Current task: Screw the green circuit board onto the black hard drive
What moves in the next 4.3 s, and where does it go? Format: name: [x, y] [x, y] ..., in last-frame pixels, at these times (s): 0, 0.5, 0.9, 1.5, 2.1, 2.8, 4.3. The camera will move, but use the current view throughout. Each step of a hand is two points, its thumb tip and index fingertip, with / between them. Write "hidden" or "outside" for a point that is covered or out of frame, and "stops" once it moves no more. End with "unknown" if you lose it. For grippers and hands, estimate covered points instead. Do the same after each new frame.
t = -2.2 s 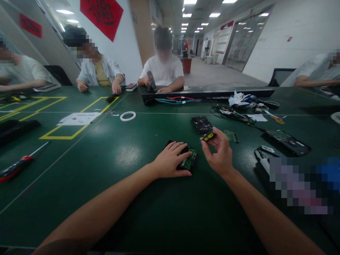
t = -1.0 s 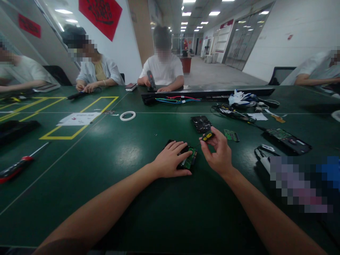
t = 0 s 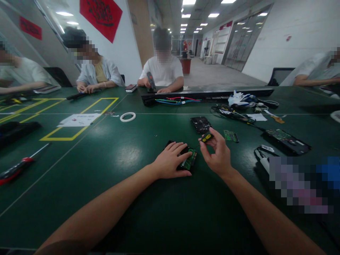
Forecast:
small yellow and black screwdriver: [207, 137] [206, 136] [202, 134] [199, 131] [199, 131] [202, 130] [202, 130]
left hand: [191, 176]/[192, 153] [190, 176]/[192, 153] [190, 176]/[192, 153] [190, 176]/[193, 153] [189, 174]/[192, 151] [187, 173]/[190, 162] [185, 168]/[187, 160]
right hand: [202, 144]/[210, 128] [202, 145]/[209, 127] [200, 142]/[204, 126] [197, 137]/[195, 124] [197, 137]/[200, 123] [200, 136]/[203, 123] [200, 136]/[201, 125]

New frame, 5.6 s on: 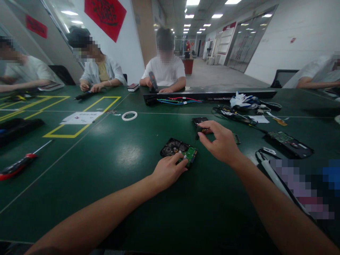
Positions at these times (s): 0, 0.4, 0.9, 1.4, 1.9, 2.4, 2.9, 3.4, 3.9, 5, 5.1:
left hand: [186, 168]/[187, 161] [186, 168]/[188, 160] [185, 166]/[187, 159] [184, 163]/[186, 156] [183, 164]/[186, 155] [182, 163]/[185, 157] [181, 163]/[182, 155] stops
right hand: [201, 134]/[199, 127] [199, 126]/[196, 124] [204, 129]/[202, 126] [201, 127]/[200, 124] [202, 127]/[199, 123] [199, 127]/[197, 124] [200, 127]/[198, 123] [201, 126]/[198, 122] [197, 128]/[198, 124] stops

